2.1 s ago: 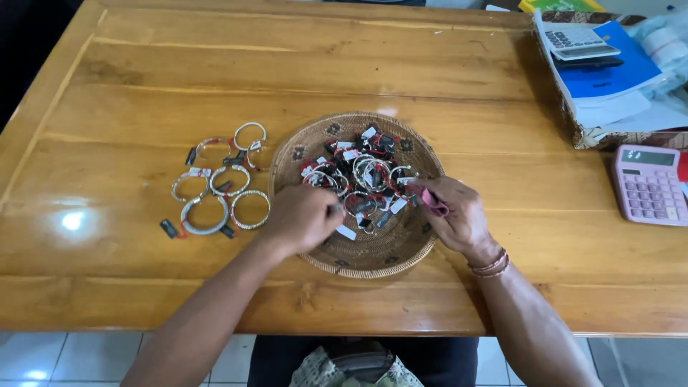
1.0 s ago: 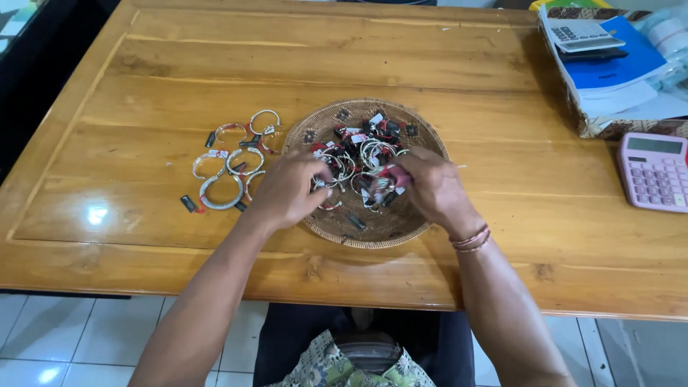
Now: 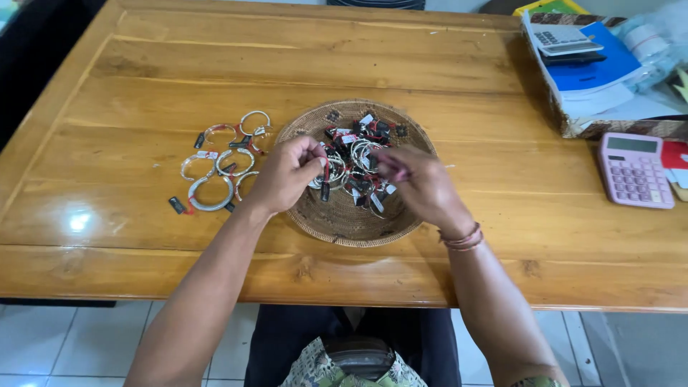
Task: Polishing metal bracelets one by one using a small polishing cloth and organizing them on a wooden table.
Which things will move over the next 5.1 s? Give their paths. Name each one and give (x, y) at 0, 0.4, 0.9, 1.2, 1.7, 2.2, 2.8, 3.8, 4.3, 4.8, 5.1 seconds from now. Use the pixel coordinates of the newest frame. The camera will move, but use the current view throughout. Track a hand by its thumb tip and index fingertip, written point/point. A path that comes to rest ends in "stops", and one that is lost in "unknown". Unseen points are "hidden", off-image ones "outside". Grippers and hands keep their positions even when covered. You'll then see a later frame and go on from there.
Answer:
maroon polishing cloth: (393, 171) (368, 152) (378, 159) (388, 163) (389, 175) (404, 159) (400, 157) (391, 160) (371, 156) (377, 165) (375, 167)
silver cuff bracelet with tag: (321, 163) (343, 151) (350, 157) (354, 158) (358, 156) (373, 139) (342, 144) (357, 147) (352, 140) (365, 150) hidden
left hand: (320, 163)/(325, 160) (335, 159)/(340, 156) (344, 167)/(348, 175) (346, 165)/(350, 173) (357, 167)/(359, 164) (370, 159)/(367, 136) (343, 146)/(344, 143) (354, 154)/(361, 156) (355, 154)/(355, 155) (361, 166)/(365, 167) (365, 171)/(366, 176)
right hand: (378, 168)/(371, 157) (356, 154)/(354, 160) (359, 154)/(355, 144) (372, 153)/(366, 145) (371, 169)/(362, 164) (376, 156)/(377, 159) (375, 158)/(370, 154) (393, 145)/(389, 140) (381, 156)/(383, 143) (371, 160)/(369, 158) (384, 145)/(372, 157)

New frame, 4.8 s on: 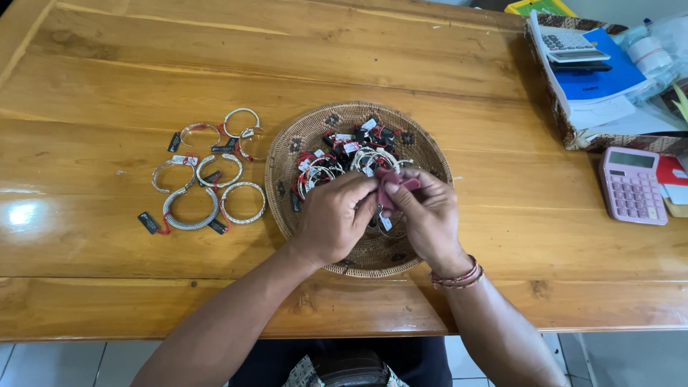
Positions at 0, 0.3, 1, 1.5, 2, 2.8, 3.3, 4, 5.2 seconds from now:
maroon polishing cloth: (393, 188) (391, 191) (401, 187) (401, 185) (406, 189) (405, 207) (406, 204) (409, 185) (405, 199)
silver cuff bracelet with tag: (382, 172) hidden hidden hidden hidden (394, 209) (387, 188) (380, 183) (389, 192)
left hand: (378, 192)/(382, 193) (385, 200)/(385, 205) (391, 201)/(393, 212) (385, 200)/(383, 211) (385, 202)/(380, 210) (389, 224)/(381, 231) (393, 210)/(391, 210) (387, 206)/(381, 204) (388, 203)/(398, 205)
right hand: (388, 183)/(384, 179) (404, 167)/(388, 179) (404, 179)/(389, 189) (395, 177)/(384, 187) (393, 189)/(386, 189) (399, 189)/(392, 194) (410, 178)/(404, 183) (398, 187)/(397, 171) (407, 179)/(404, 162)

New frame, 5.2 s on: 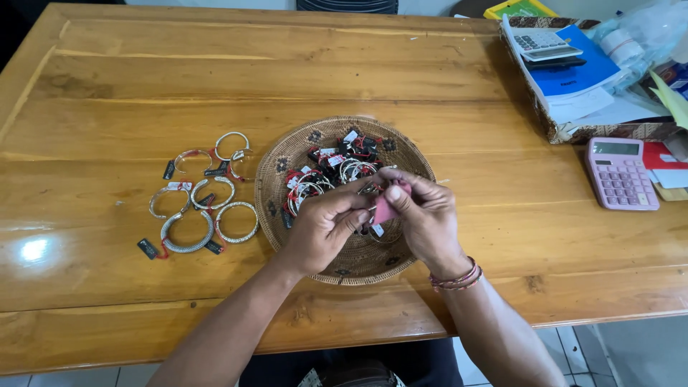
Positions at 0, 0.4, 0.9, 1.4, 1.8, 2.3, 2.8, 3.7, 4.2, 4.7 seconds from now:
maroon polishing cloth: (388, 205) (387, 209) (394, 208) (387, 206) (388, 208) (386, 201) (397, 199) (402, 194) (380, 202) (368, 191)
silver cuff bracelet with tag: (371, 200) (371, 198) (377, 201) (370, 208) (374, 201) (372, 197) (370, 193) (371, 198) (359, 188) (370, 197)
left hand: (368, 211)/(379, 212) (375, 215)/(384, 216) (374, 218)/(379, 221) (369, 218)/(385, 219) (367, 216)/(376, 222) (377, 227)/(377, 238) (372, 219)/(370, 215) (366, 222)/(376, 222) (348, 203)/(357, 205) (370, 212)/(369, 220)
right hand: (388, 186)/(384, 170) (389, 188)/(384, 174) (398, 180)/(388, 182) (389, 189)/(377, 196) (389, 183)/(378, 198) (365, 211)/(368, 192) (379, 195)/(379, 199) (382, 187)/(372, 187) (385, 194)/(382, 188) (382, 188)/(377, 191)

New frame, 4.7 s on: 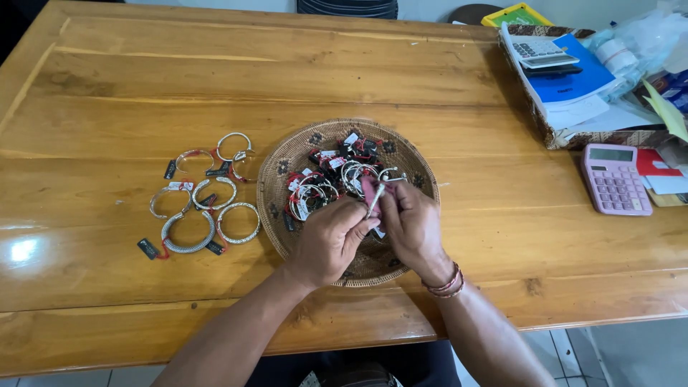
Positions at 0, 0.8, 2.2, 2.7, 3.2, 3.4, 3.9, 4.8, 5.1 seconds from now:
maroon polishing cloth: (372, 195) (370, 198) (388, 177) (383, 178) (384, 182) (387, 179) (390, 187) (381, 227) (372, 200)
right hand: (386, 191)/(381, 195) (386, 196)/(388, 192) (392, 187)/(393, 176) (386, 192)/(386, 178) (388, 188)/(383, 177) (391, 187)/(387, 175) (398, 188)/(392, 181) (374, 204)/(376, 184) (382, 195)/(384, 194)

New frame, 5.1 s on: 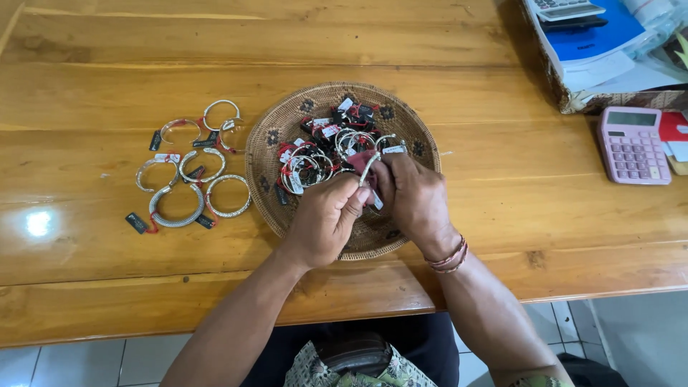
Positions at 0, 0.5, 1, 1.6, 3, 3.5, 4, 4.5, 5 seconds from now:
maroon polishing cloth: (368, 170) (367, 165) (368, 172) (402, 165) (393, 152) (392, 151) (385, 164) (391, 176) (397, 170)
silver cuff bracelet with tag: (368, 170) (369, 170) (366, 172) (345, 158) (362, 151) (365, 159) stops
left hand: (363, 187)/(372, 202) (363, 188)/(372, 205) (361, 191)/(370, 210) (331, 172)/(356, 181) (367, 169)/(367, 174) (368, 173)/(365, 178) (364, 174)/(363, 178) (369, 182)/(367, 188) (364, 173)/(363, 178)
right hand: (378, 164)/(380, 163) (375, 166)/(380, 164) (379, 173)/(382, 172) (399, 163)/(389, 144) (377, 142)/(372, 169) (391, 134)/(382, 157) (383, 144)/(382, 171) (390, 151)/(382, 181) (386, 151)/(377, 169)

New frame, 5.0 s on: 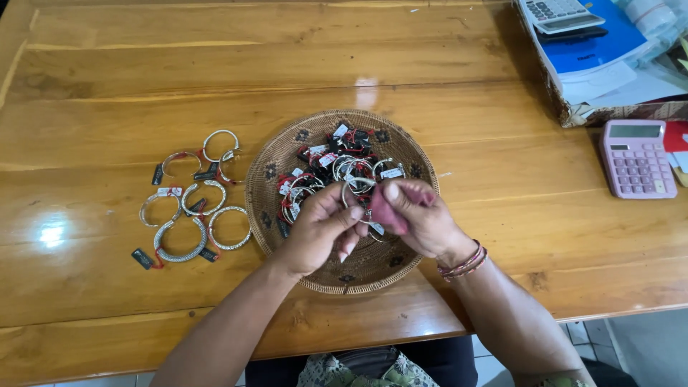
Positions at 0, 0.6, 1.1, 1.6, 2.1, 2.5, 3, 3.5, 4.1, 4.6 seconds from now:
maroon polishing cloth: (391, 209) (388, 219) (395, 215) (389, 215) (390, 228) (392, 209) (399, 208) (402, 216) (388, 202) (391, 199)
silver cuff bracelet with tag: (360, 201) (357, 206) (358, 192) (366, 207) (367, 204) (361, 198) (346, 180) (361, 206) (353, 194) (346, 193)
left hand: (359, 210)/(358, 215) (362, 210)/(366, 223) (351, 201)/(364, 217) (365, 217)/(369, 233) (362, 212)/(368, 232) (357, 206)/(361, 220) (340, 190)/(349, 203) (356, 203)/(362, 221) (352, 205)/(358, 214) (354, 203)/(355, 208)
right hand: (379, 189)/(372, 207) (377, 198)/(365, 220) (383, 197)/(373, 187) (378, 206)/(371, 194) (366, 220)/(371, 208) (373, 190)/(371, 181) (378, 203)/(371, 184) (384, 195)/(368, 172) (370, 197)/(371, 168) (394, 187)/(377, 171)

